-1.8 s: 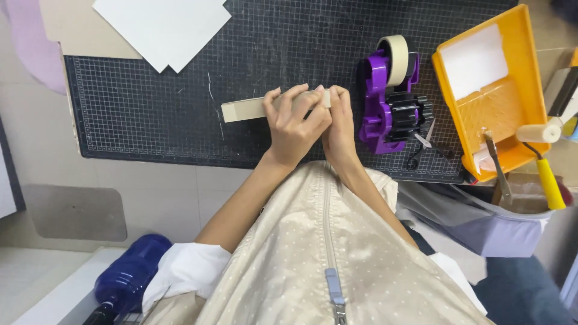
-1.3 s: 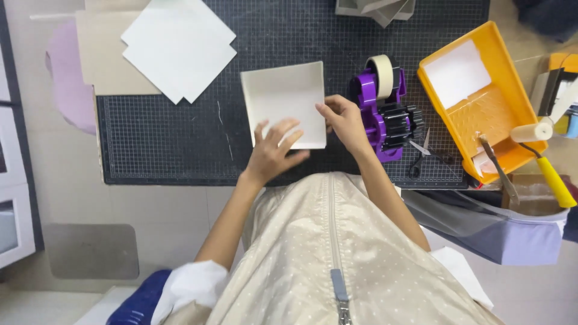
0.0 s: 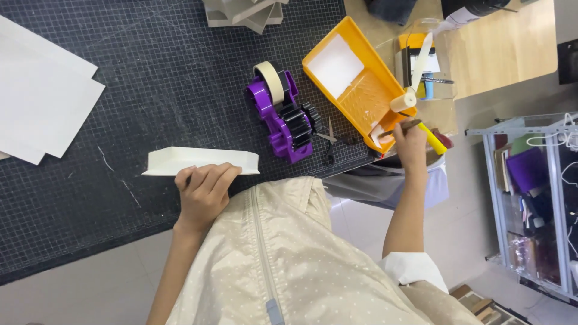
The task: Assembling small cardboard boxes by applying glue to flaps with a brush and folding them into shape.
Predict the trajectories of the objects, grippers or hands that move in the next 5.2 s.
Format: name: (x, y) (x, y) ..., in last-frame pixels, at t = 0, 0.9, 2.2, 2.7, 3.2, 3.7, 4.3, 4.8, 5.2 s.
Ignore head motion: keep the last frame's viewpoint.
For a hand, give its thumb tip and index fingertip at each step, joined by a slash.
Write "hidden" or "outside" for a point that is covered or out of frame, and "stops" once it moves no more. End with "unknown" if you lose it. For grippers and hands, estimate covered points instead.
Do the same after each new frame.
small shallow cardboard box: (202, 162) (198, 171) (186, 174) (194, 175) (200, 170) (203, 160) (201, 162) (211, 161) (213, 160)
wooden-handled glue brush: (399, 128) (311, 157) (194, 155) (204, 147) (277, 87) (380, 137) stops
left hand: (222, 172)/(238, 169) (221, 179)/(237, 178) (223, 185)/(237, 182) (223, 182)/(234, 179) (232, 182)/(239, 178) (247, 166)/(241, 168) (248, 152)/(250, 139) (250, 148)/(256, 141) (253, 148)/(259, 141)
right hand: (397, 123)/(399, 125) (303, 162)/(299, 163) (163, 168)/(159, 169) (167, 162)/(161, 163) (256, 89)/(256, 81) (400, 145)/(390, 122) (252, 133)/(242, 152) stops

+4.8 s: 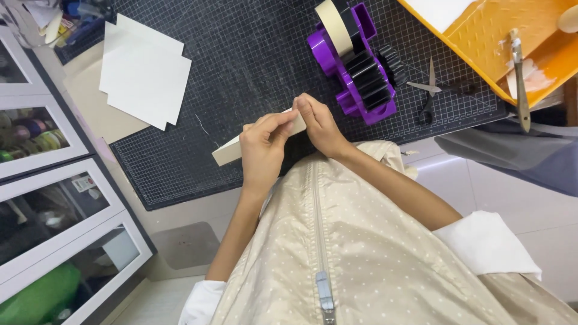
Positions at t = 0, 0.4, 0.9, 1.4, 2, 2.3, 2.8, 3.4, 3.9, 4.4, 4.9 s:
small shallow cardboard box: (256, 137) (258, 137) (261, 138) (257, 136) (248, 143) (246, 144) (252, 141) (253, 141) (265, 135) (278, 127) (277, 129)
wooden-handled glue brush: (520, 81) (520, 81) (520, 81) (543, 75) (569, 74) (561, 70) (399, 100) (369, 106) (369, 112) (366, 123) (369, 132)
left hand: (293, 122)/(298, 114) (296, 123)/(301, 115) (297, 126)/(303, 117) (290, 130)/(298, 123) (285, 130)/(295, 127) (285, 127)/(293, 125) (291, 128)/(289, 119) (293, 131)/(288, 125) (296, 129)/(289, 124) (299, 127)/(293, 123) (298, 127)/(292, 128)
right hand: (300, 96)/(294, 119) (301, 96)/(294, 118) (300, 102)/(297, 107) (552, 109)/outside (568, 76)/(560, 76) (560, 70)/(550, 73) (403, 96)/(400, 96) (361, 99)/(361, 105) (374, 93)/(370, 103) (379, 101)/(368, 115) (371, 107)/(363, 123)

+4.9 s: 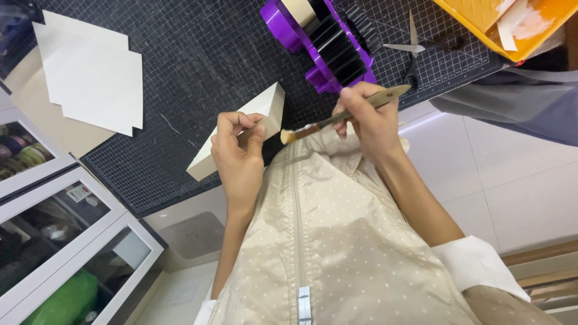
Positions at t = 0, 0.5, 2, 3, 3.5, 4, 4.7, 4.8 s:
small shallow cardboard box: (237, 131) (231, 138) (227, 135) (233, 138) (233, 139) (229, 135) (223, 137) (222, 139)
wooden-handled glue brush: (345, 115) (531, 42) (253, 63) (267, 79) (269, 79) (427, 4) (508, 30) (508, 30)
left hand: (262, 124)/(253, 128) (256, 128)/(252, 129) (262, 118)/(256, 107) (264, 118)/(272, 113) (265, 120)/(274, 114) (265, 121)/(276, 123) (261, 120)/(269, 118) (260, 121)/(268, 117)
right hand: (342, 88)/(336, 107) (561, 22)/(545, 29) (246, 72)/(260, 82) (251, 67)/(268, 93) (254, 68)/(271, 93) (476, 15)/outside (369, 30)/(348, 5) (370, 19)/(344, 6)

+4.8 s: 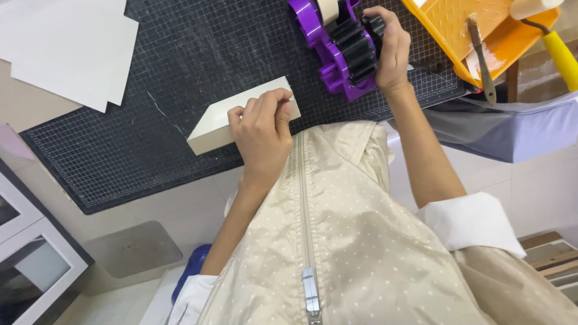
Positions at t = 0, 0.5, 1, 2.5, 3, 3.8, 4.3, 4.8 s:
short strip of masking tape: hidden (355, 64) (334, 53) (297, 105) (294, 105) (296, 105) (294, 105) hidden
left hand: (287, 100)/(290, 100) (285, 101)/(289, 102) (284, 100)/(290, 97) (282, 109)/(286, 111) (299, 101)/(276, 86) (284, 97)/(287, 86) (284, 93)/(288, 85) (269, 108)/(285, 85)
right hand: (392, 26)/(365, 14) outside/(373, 16) (334, 51)/(345, 58) (294, 107)/(291, 47) (296, 101)/(302, 54) (299, 90)/(298, 113) (295, 87)/(282, 91) (304, 86)/(302, 66)

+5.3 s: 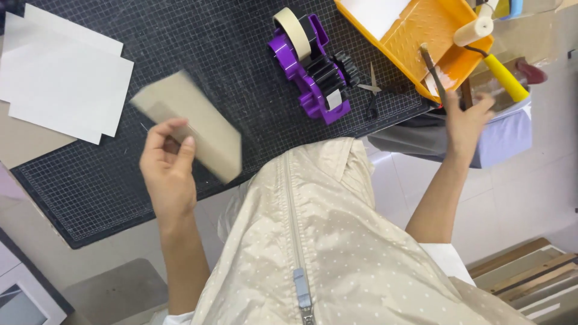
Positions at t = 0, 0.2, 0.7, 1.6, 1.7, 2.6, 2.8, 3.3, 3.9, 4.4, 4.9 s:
small shallow cardboard box: (190, 125) (210, 121) (204, 119) (211, 116) (211, 113) (230, 111) (230, 111) (231, 110) (233, 112) stops
wooden-handled glue brush: (435, 78) (453, 73) (465, 67) (300, 88) (276, 88) (284, 85) (285, 86) (286, 83) (284, 83) (286, 85) (288, 87)
left hand: (192, 138)/(184, 122) (215, 129)/(195, 119) (208, 127)/(223, 115) (262, 111)/(255, 106) (262, 110)/(256, 103) (258, 97)/(262, 94) (263, 99)/(262, 98) (263, 97)/(263, 97) (264, 99)/(266, 102) (263, 99)/(268, 103) (259, 102)/(264, 108)
right hand: (451, 93)/(475, 96) (465, 96)/(481, 87) (466, 57)/(462, 68) (284, 117)/(296, 105) (260, 128)/(272, 106) (270, 114)/(285, 101) (273, 111)/(286, 98) (269, 112)/(287, 98) (269, 113)/(289, 101) stops

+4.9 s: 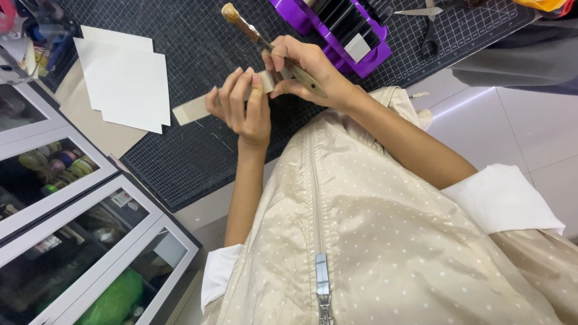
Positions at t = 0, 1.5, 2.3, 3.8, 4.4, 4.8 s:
wooden-handled glue brush: (274, 51) (327, 70) (327, 52) outside stops
short strip of masking tape: (358, 48) (358, 48) hidden (342, 53) (260, 88) (257, 91)
left hand: (255, 74)/(261, 81) (280, 82)/(257, 84) (281, 83)/(259, 84) (279, 86)/(259, 84) (264, 91)/(249, 99) (258, 85)/(253, 98)
right hand: (267, 91)/(283, 71) (335, 48)/(312, 67) (327, 27)/(307, 51) (333, 59)/(344, 65) (259, 82)/(237, 46) (260, 82)/(233, 60)

